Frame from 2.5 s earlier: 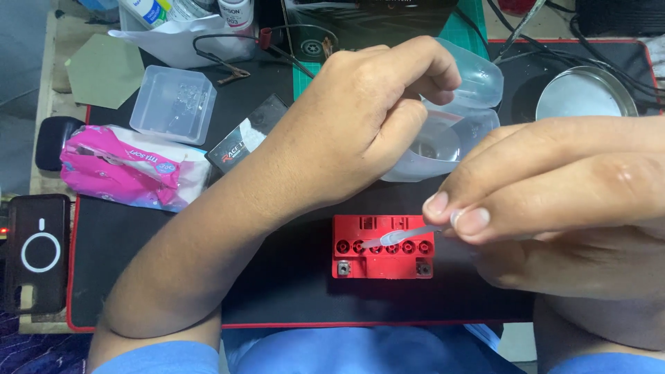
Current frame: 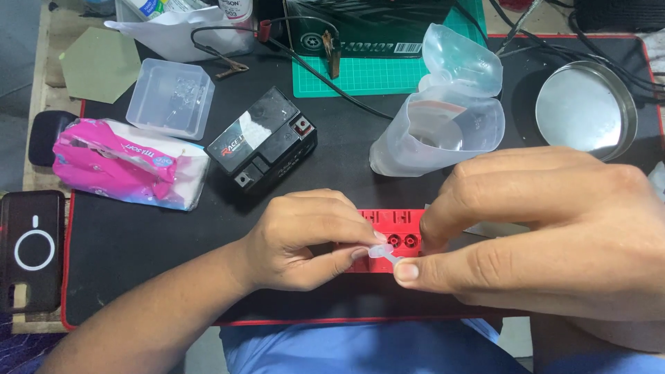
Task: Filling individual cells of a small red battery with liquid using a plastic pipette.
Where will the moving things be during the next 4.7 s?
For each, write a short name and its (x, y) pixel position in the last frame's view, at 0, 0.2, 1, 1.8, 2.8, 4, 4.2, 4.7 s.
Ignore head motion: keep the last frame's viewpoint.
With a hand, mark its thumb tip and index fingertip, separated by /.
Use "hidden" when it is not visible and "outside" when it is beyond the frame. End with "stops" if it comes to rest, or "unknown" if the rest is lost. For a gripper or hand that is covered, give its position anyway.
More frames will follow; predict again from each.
clear plastic syringe-style pipette: (382, 251) (382, 251) (378, 247) (369, 247) (367, 241) (364, 250) (365, 241) (566, 139)
left hand: (366, 250)/(376, 241) (367, 250)/(378, 240) (367, 248)/(377, 240) (363, 250)/(372, 238) (364, 248)/(371, 236) (360, 253)/(368, 241) (363, 243)/(368, 227) (520, 164)/(544, 138)

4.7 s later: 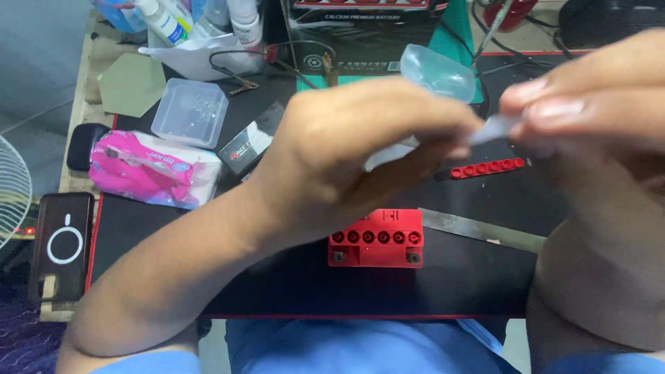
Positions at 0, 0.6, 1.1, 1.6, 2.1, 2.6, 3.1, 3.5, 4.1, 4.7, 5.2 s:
clear plastic syringe-style pipette: (488, 131) (436, 92) (429, 93) (434, 94) (438, 92) (447, 90) (447, 89) (445, 91) stops
left hand: (454, 152)/(470, 131) (431, 99)/(438, 91) (433, 104)/(430, 96) (440, 106)/(428, 101) (439, 105)/(430, 100) (439, 106)/(431, 103) (439, 105)/(427, 106) stops
right hand: (420, 176)/(411, 174) (440, 83)/(443, 86) (432, 83)/(436, 91) (449, 71)/(450, 77) (464, 59)/(463, 62) (467, 54)/(468, 62) (463, 57)/(465, 59) (465, 56)/(469, 57) (471, 56)/(479, 54) (480, 58)/(491, 51) (484, 56)/(499, 47)

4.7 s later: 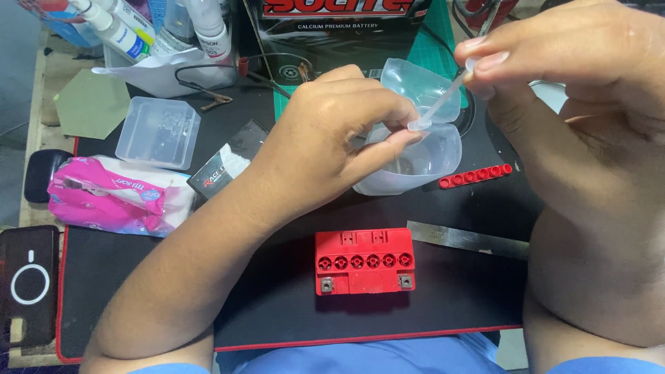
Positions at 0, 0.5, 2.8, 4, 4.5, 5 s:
clear plastic syringe-style pipette: (426, 117) (427, 118) hidden hidden (314, 284) (324, 277)
left hand: (422, 131)/(408, 133) (422, 131)/(405, 132) (320, 79)/(360, 76) (278, 207)/(349, 187) (322, 292)/(331, 265) (323, 273)/(336, 264)

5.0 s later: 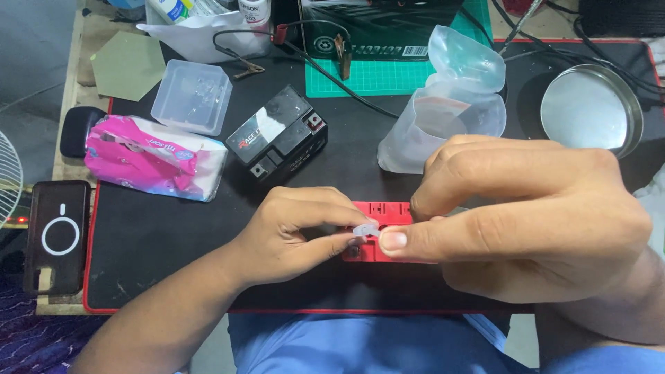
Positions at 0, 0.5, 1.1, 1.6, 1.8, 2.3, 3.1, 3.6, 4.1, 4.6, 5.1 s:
clear plastic syringe-style pipette: (367, 230) (361, 230) (358, 233) (356, 233) (356, 235) (353, 234) (529, 156) (499, 62) (470, 73) stops
left hand: (357, 235)/(371, 225) (355, 234)/(370, 227) (355, 233)/(371, 228) (355, 233)/(370, 230) (355, 234)/(369, 231) (354, 234)/(369, 232) (493, 172)/(534, 144) (501, 78)/(510, 16) (464, 85)/(479, 46) (462, 82)/(466, 58) (458, 87)/(464, 53)
right hand: (422, 241)/(384, 241) (404, 231)/(379, 236) (409, 237)/(370, 241) (419, 241)/(363, 239) (420, 243)/(365, 242) (414, 248)/(355, 239) (459, 205)/(433, 197) (489, 85)/(492, 79) (484, 75)/(481, 75) (478, 70)/(479, 66) (483, 56)/(484, 60)

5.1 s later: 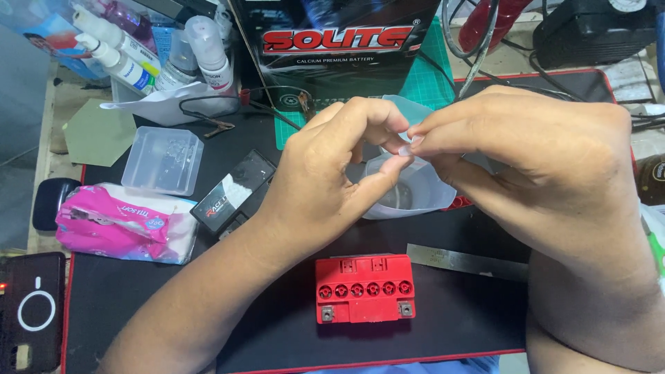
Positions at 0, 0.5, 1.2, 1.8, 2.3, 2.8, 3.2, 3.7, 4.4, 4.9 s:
clear plastic syringe-style pipette: (405, 150) (409, 147) (419, 148) (417, 149) (416, 150) (416, 150) (416, 150) (416, 150) (421, 153) (412, 150)
left hand: (405, 158)/(402, 132) (406, 158)/(396, 137) (407, 162)/(398, 148) (406, 164)/(396, 148) (406, 166)/(396, 149) (406, 165)/(396, 150) (407, 164)/(396, 150) (406, 164)/(398, 150) (416, 167)/(399, 148) (407, 152)/(399, 128)
right hand: (415, 142)/(415, 149) (425, 131)/(426, 146) (450, 117)/(471, 133) (447, 123)/(472, 137) (447, 120)/(472, 133) (448, 119)/(475, 134) (446, 119)/(477, 135) (450, 119)/(477, 135) (447, 128)/(479, 105) (422, 162)/(441, 87)

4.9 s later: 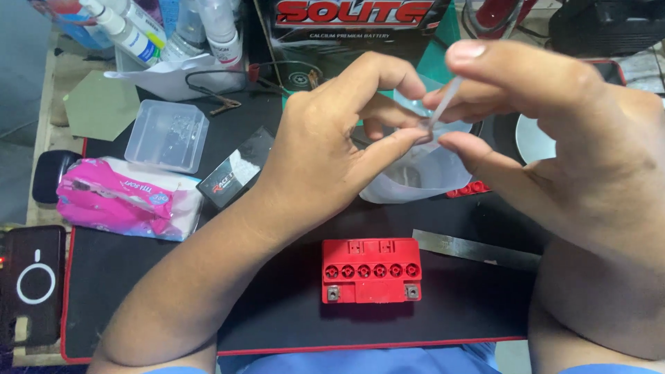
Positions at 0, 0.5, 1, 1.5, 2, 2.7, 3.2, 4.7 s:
clear plastic syringe-style pipette: (430, 125) (445, 123) (582, 118) (339, 269) (326, 263) (325, 279) (516, 256) (453, 271)
left hand: (424, 128)/(418, 100) (432, 129)/(435, 93) (430, 127)/(364, 128) (354, 83)/(318, 120) (353, 89)/(320, 121) (363, 129)/(330, 154) (428, 212)/(381, 223) (365, 216)/(328, 234)
right hand: (439, 138)/(468, 54) (463, 128)/(537, 17) (648, 80)/(624, 66) (362, 283)/(409, 222) (348, 278)/(350, 224) (345, 286)/(338, 262) (520, 263)/(515, 247) (470, 285)/(500, 253)

